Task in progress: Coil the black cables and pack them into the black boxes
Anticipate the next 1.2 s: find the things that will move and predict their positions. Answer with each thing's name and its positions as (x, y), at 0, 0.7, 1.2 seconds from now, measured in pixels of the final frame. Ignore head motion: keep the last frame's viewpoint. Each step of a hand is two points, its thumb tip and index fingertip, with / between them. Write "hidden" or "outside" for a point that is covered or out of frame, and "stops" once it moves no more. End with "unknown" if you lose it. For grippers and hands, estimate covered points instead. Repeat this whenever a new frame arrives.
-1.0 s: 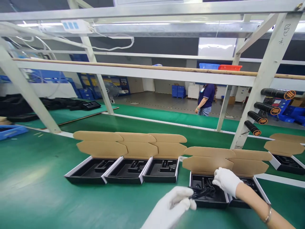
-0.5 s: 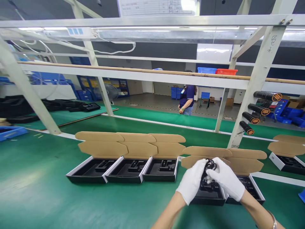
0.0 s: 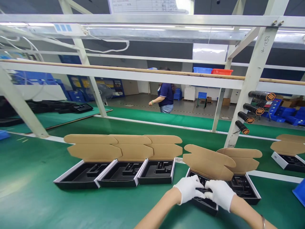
black cable with round plug: (202, 190) (203, 202) (202, 209)
black box with cardboard lid: (205, 186) (207, 196) (205, 194)
right hand: (207, 194)/(207, 190) (209, 220)/(208, 212) (205, 221)/(207, 219)

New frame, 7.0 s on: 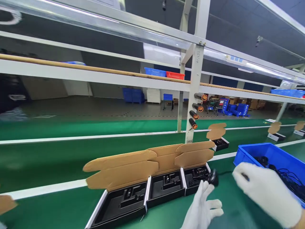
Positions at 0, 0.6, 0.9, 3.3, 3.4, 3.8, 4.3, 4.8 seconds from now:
black cable with round plug: (213, 178) (159, 195) (161, 196) (171, 194) (174, 177) (182, 175) (178, 188) (180, 191)
left hand: (201, 182)/(211, 184) (159, 186)/(159, 183) (143, 178)/(155, 190) (144, 203)/(151, 201) (149, 182)/(155, 172) (170, 178)/(175, 170) unknown
right hand: (233, 181)/(234, 189) (193, 128)/(196, 124) (192, 131)/(195, 128) (155, 201)/(153, 194) (160, 180)/(163, 181) (172, 173)/(171, 164) (174, 189)/(173, 187) (174, 191)/(173, 193)

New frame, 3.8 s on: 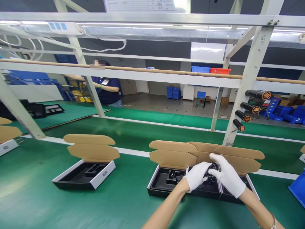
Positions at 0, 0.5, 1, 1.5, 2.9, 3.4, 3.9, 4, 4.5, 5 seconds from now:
black cable with round plug: (211, 173) (206, 183) (208, 188) (206, 183) (206, 183) (206, 183) (206, 183) (206, 183) (206, 183) hidden
black cable with round plug: hidden hidden hidden hidden hidden outside (247, 184) (224, 182) (206, 186) (210, 198)
black box with cardboard lid: (237, 183) (237, 183) (237, 183) (235, 179) (275, 150) stops
black box with cardboard lid: (204, 179) (204, 179) (204, 179) (202, 178) hidden (228, 177) stops
right hand: (212, 171)/(210, 161) (210, 187)/(209, 184) (209, 187)/(207, 189) (226, 192)/(225, 188) outside outside (262, 160)/(261, 172) (246, 136)/(248, 135) (234, 148)/(235, 151) (213, 204)/(203, 192)

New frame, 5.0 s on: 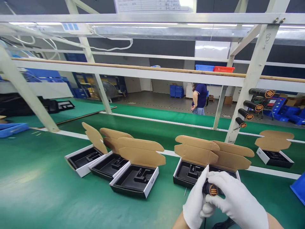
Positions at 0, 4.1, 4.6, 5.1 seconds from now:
black cable with round plug: (211, 190) hidden hidden (212, 199)
black box with cardboard lid: (228, 170) (268, 191) (239, 145) (253, 153)
right hand: (213, 195)/(204, 184) (251, 203)/(247, 201) (238, 151)/(240, 150) (219, 204)/(213, 184)

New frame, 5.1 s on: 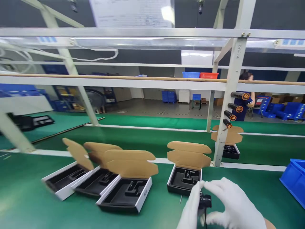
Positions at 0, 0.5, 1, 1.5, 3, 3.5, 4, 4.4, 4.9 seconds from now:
black cable with round plug: (204, 202) (202, 192) (208, 198) (212, 184) (220, 183) (204, 170) (180, 189) (185, 174) (192, 179)
black box with cardboard lid: (186, 174) (186, 174) (186, 174) (186, 174) (186, 174) (186, 174) (186, 174) (186, 174) (194, 173)
black box with cardboard lid: (126, 188) (121, 192) (154, 177) stops
right hand: (210, 206)/(204, 187) (201, 198)/(196, 183) (208, 200)/(200, 186) (209, 187)/(205, 174) (222, 189)/(224, 179) (207, 172)/(204, 164) (193, 180)/(192, 173) (191, 169)/(188, 164) (195, 182)/(197, 183)

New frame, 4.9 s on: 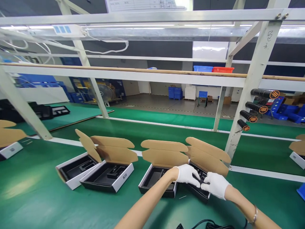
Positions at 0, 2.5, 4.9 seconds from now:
black cable with round plug: (212, 225) hidden (192, 186)
black box with cardboard lid: (203, 175) (227, 146) (227, 146)
right hand: (204, 185)/(206, 186) (243, 127)/(245, 125) (199, 180)/(197, 169)

